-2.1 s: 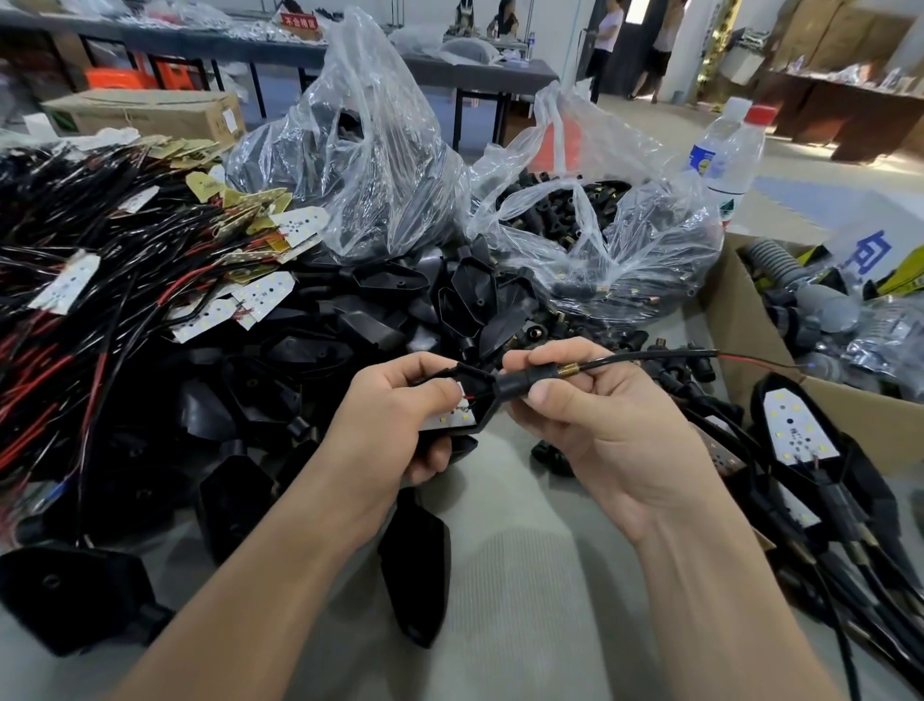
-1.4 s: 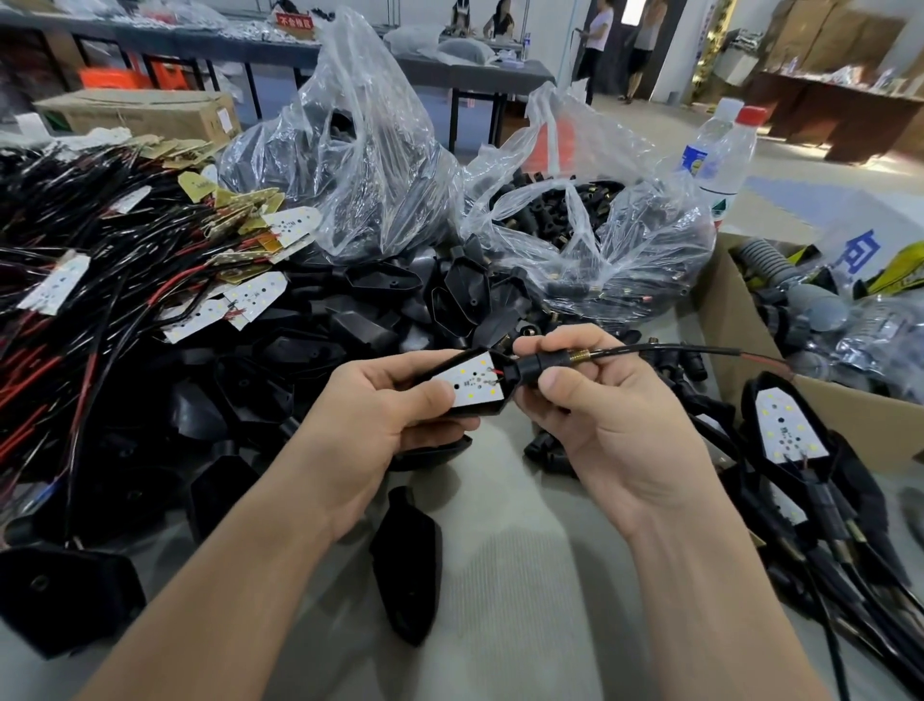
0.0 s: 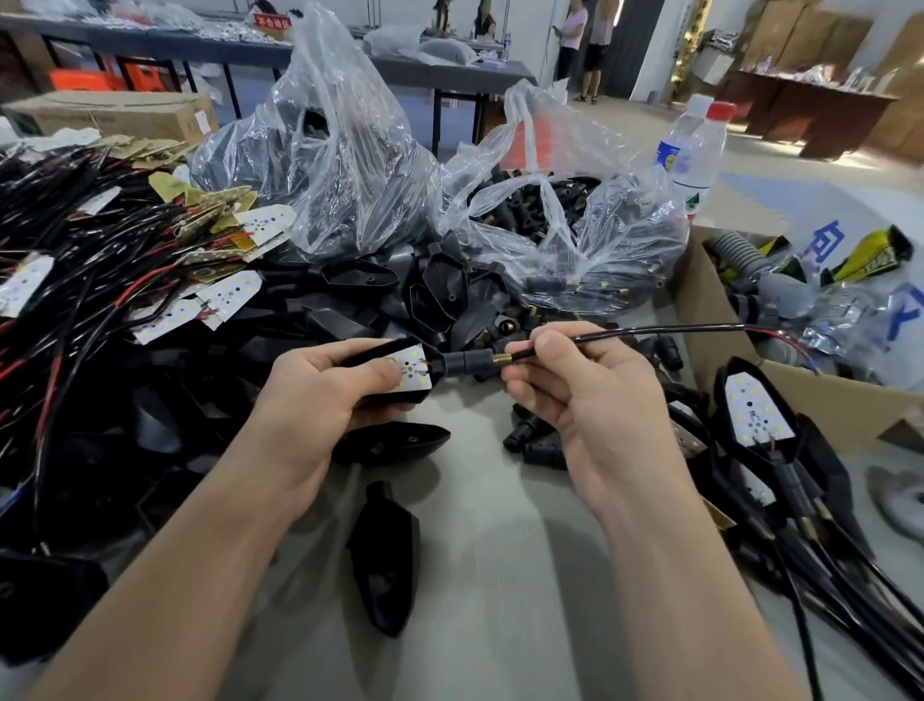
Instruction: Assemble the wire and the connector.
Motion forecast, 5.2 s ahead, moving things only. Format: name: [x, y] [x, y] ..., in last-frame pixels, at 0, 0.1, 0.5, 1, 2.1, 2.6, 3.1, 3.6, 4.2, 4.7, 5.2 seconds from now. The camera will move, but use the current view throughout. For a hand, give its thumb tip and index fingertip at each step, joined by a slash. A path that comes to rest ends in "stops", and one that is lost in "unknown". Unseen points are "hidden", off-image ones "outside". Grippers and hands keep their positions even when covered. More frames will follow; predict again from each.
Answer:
black lamp assembly with LED board, connector and cable: [411, 369] [417, 368] [549, 404] [755, 478] [840, 478] [765, 421] [757, 403] [745, 426] [750, 430] stops
left hand: [404, 369]/[415, 345] [401, 358]/[410, 335] [589, 404]/[596, 381] [808, 508]/[869, 472] [804, 501]/[903, 459] [750, 418]/[773, 366] [744, 384]/[791, 385] [732, 428]/[753, 392] [720, 405]/[743, 393] [744, 411]/[710, 351] [434, 386]/[435, 388]
right hand: [535, 338]/[534, 337] [545, 336]/[542, 332] [657, 367]/[658, 365] outside/[901, 516] [913, 529]/[860, 528] [897, 567]/[848, 562] [889, 543]/[851, 520] [844, 545]/[825, 543] [847, 524]/[841, 504] [829, 578]/[832, 479] [467, 471]/[463, 405]

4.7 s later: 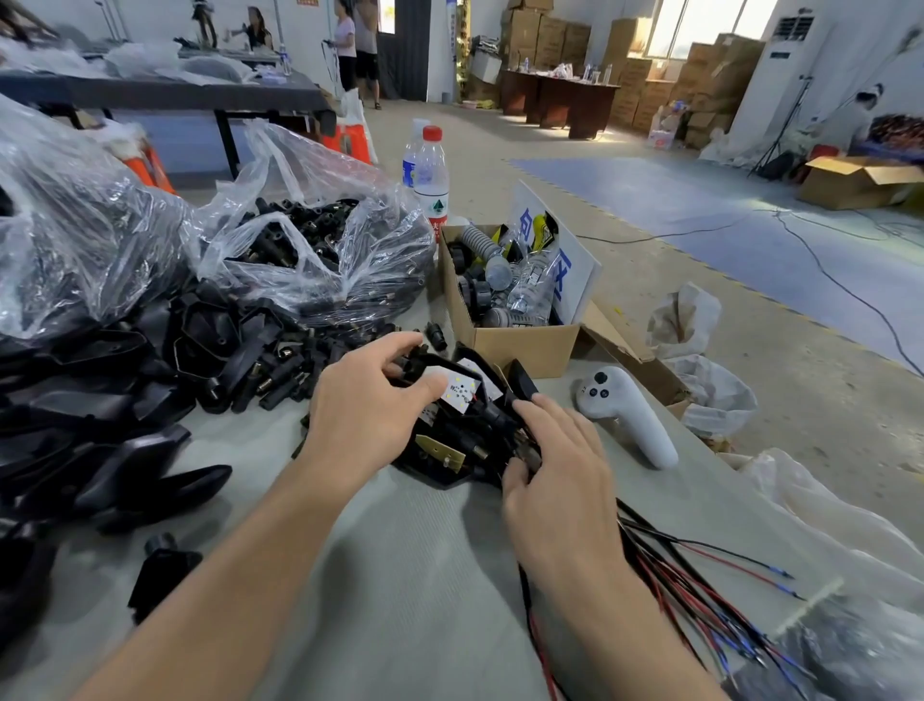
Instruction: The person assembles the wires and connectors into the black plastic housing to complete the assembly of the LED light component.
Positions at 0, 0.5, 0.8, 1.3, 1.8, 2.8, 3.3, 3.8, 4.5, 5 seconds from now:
black plastic housing: [170, 494] [170, 494] [99, 500] [162, 449] [205, 472] [175, 459] outside outside [5, 446] [127, 488]
white LED board with wire: hidden hidden hidden hidden hidden hidden hidden outside [171, 237] [291, 258]
left hand: [445, 372]/[424, 333] [187, 431]/[198, 432] [75, 493]/[12, 435] [111, 475]/[70, 406] [262, 466]/[223, 456] [195, 432]/[256, 441] outside outside [53, 410]/[108, 441] [165, 451]/[212, 482]
right hand: [524, 467]/[515, 400] [242, 493]/[234, 438] [129, 491]/[144, 416] [203, 426]/[226, 446] [273, 427]/[273, 469] [201, 443]/[198, 442] [111, 439]/[86, 387] outside [186, 223]/[163, 252] [283, 325]/[248, 350]

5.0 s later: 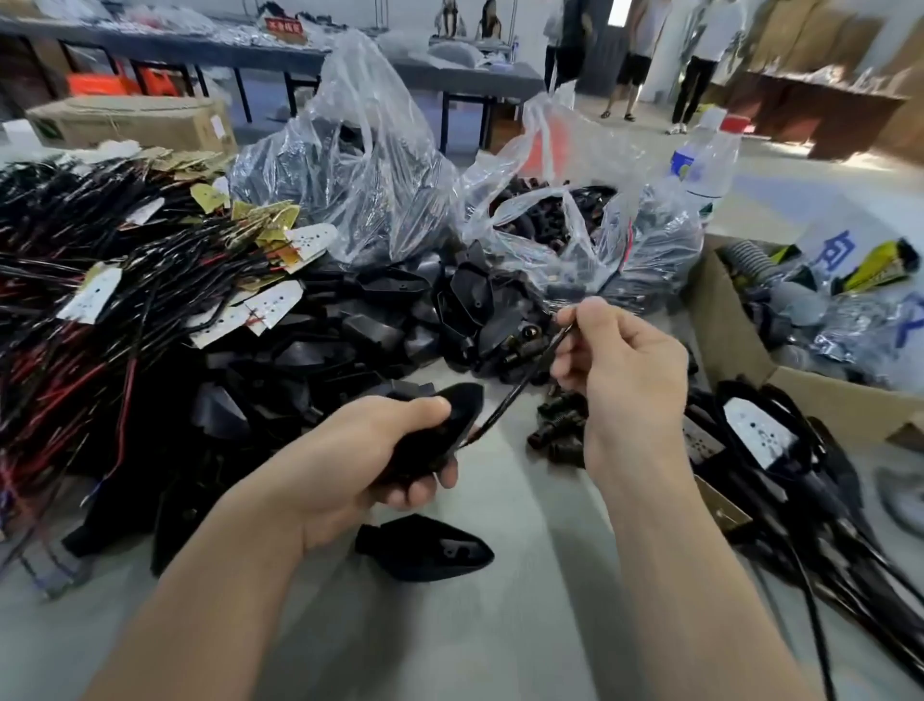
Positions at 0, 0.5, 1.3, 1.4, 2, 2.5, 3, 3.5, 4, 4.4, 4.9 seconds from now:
black plastic housing: [436, 431] [449, 432] [447, 407] [447, 405] [443, 409] [445, 411] [475, 424] [372, 313] [318, 299] [390, 318] [388, 338]
white LED board with wire: [630, 238] [576, 301] [680, 256] [690, 248] [648, 229] [634, 279] [543, 316] [411, 256] [347, 252] [425, 262] [377, 293]
left hand: [444, 400]/[467, 443] [453, 407]/[484, 435] [424, 371]/[465, 409] [426, 368]/[461, 403] [440, 362]/[467, 394] [439, 359]/[470, 395] [469, 433]/[497, 398] [372, 329]/[383, 296] [321, 312]/[334, 288] [401, 338]/[422, 305] [373, 341]/[420, 341]
right hand: [582, 308]/[552, 326] [499, 382]/[489, 384] [538, 348]/[526, 352] [531, 350]/[517, 355] [508, 357]/[496, 363] [505, 368]/[493, 370] [470, 438]/[470, 435] [479, 416]/[458, 402] [560, 425]/[538, 416] [461, 404]/[429, 382] [450, 407]/[446, 417]

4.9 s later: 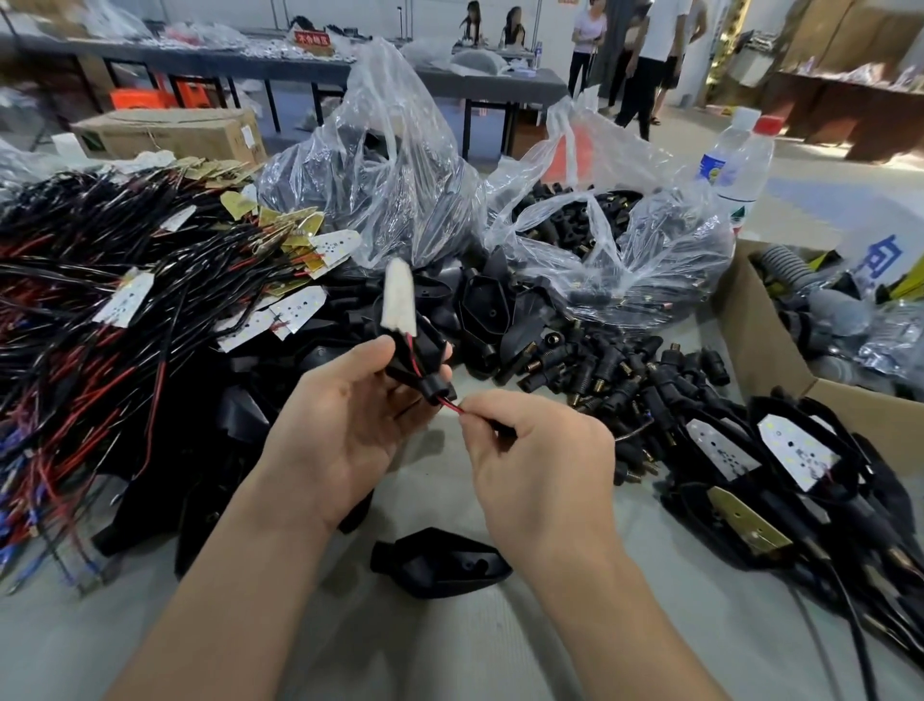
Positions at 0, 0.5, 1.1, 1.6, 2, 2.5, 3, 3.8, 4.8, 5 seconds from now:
black plastic housing: [409, 344] [382, 322] [424, 343] [429, 359] [427, 364] [432, 365] [439, 367] [445, 385] [459, 384] [463, 385]
white LED board with wire: [399, 299] [390, 328] [431, 348] [434, 361] [433, 366] [439, 354] [447, 372] [445, 387] [459, 384] [463, 385]
left hand: [394, 348]/[441, 347] [381, 336]/[405, 323] [422, 358]/[442, 331] [427, 367]/[434, 359] [432, 380]/[439, 362] [434, 362]/[442, 375] [437, 381]/[451, 359] [419, 361]/[450, 357] [442, 390]/[463, 357] [446, 396]/[466, 357]
right hand: [471, 415]/[466, 425] [480, 421]/[478, 438] [454, 421]/[451, 455] [464, 421]/[470, 433] [483, 424]/[472, 433] [486, 420]/[488, 416] [495, 415]/[493, 418] [517, 397]/[510, 414] [543, 363]/[534, 393] [549, 361]/[540, 392]

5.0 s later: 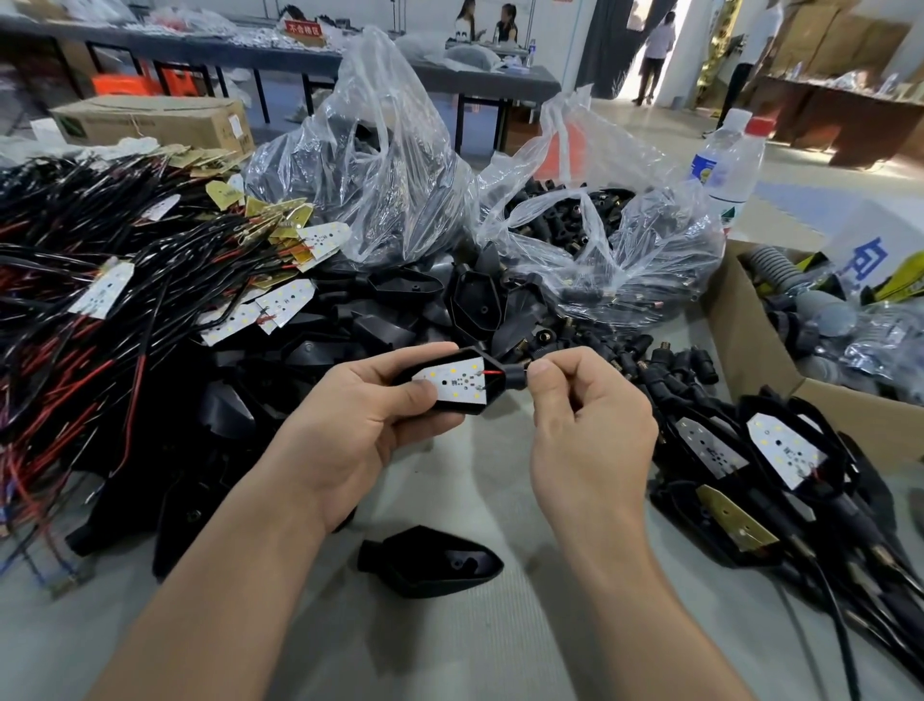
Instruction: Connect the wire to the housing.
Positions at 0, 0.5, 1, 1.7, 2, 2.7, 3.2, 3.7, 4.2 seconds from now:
black plastic housing: [453, 382] [436, 382] [437, 379] [442, 377] [441, 382] [423, 379] [395, 365] [388, 394] [385, 352]
white LED board with wire: [453, 382] [439, 382] [440, 377] [442, 377] [441, 385] [420, 377] [392, 365] [383, 394] [377, 354]
black cylindrical connector with brass tip: hidden hidden hidden hidden hidden hidden hidden [547, 451] [523, 389]
left hand: [436, 393]/[457, 353] [418, 381]/[437, 341] [436, 383]/[454, 369] [429, 375]/[456, 352] [429, 391]/[459, 354] [406, 378]/[419, 362] [390, 375]/[387, 347] [394, 390]/[403, 362] [375, 369]/[379, 347]
right hand: [541, 358]/[532, 389] [475, 389]/[470, 395] [490, 403]/[477, 389] [498, 377]/[493, 387] [496, 376]/[482, 389] [586, 408]/[575, 366] [580, 436]/[544, 407] [567, 445]/[532, 427] [517, 385]/[509, 369]

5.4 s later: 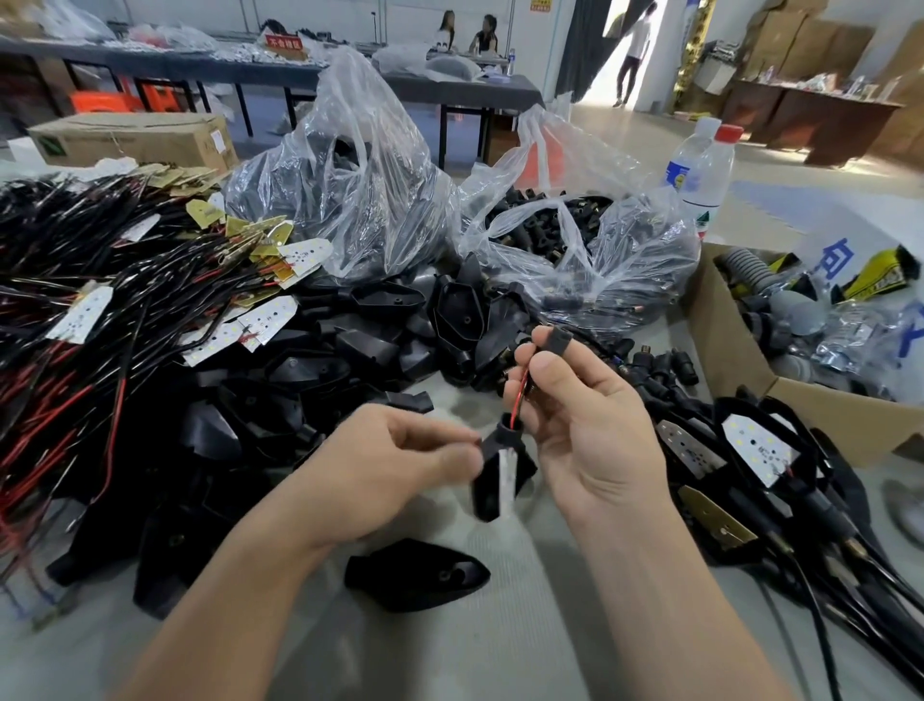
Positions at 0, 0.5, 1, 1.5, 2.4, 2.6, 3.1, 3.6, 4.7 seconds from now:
black plastic housing: [502, 474] [513, 506] [499, 498] [500, 497] [572, 596] [573, 596] [557, 588] stops
white LED board with wire: [507, 481] [489, 493] [480, 493] [500, 500] [570, 594] [572, 594] [563, 594] [583, 597] [584, 598]
black cylindrical connector with brass tip: [549, 356] [532, 363] [544, 376] [532, 387] [481, 475] [483, 477] [465, 399] [535, 387] [562, 398]
left hand: [495, 457]/[492, 437] [504, 497]/[527, 497] [499, 458]/[476, 465] [508, 481]/[476, 476] [357, 337]/[390, 330] [341, 349]/[368, 342] [448, 395]/[456, 381] [462, 385]/[475, 373] [471, 398]/[480, 390]
right hand: [522, 364]/[524, 339] [505, 373]/[509, 351] [516, 378]/[521, 367] [509, 393]/[509, 378] [477, 495]/[453, 489] [484, 492]/[453, 487] [446, 426]/[432, 391] [519, 404]/[506, 367] [496, 389]/[500, 414]

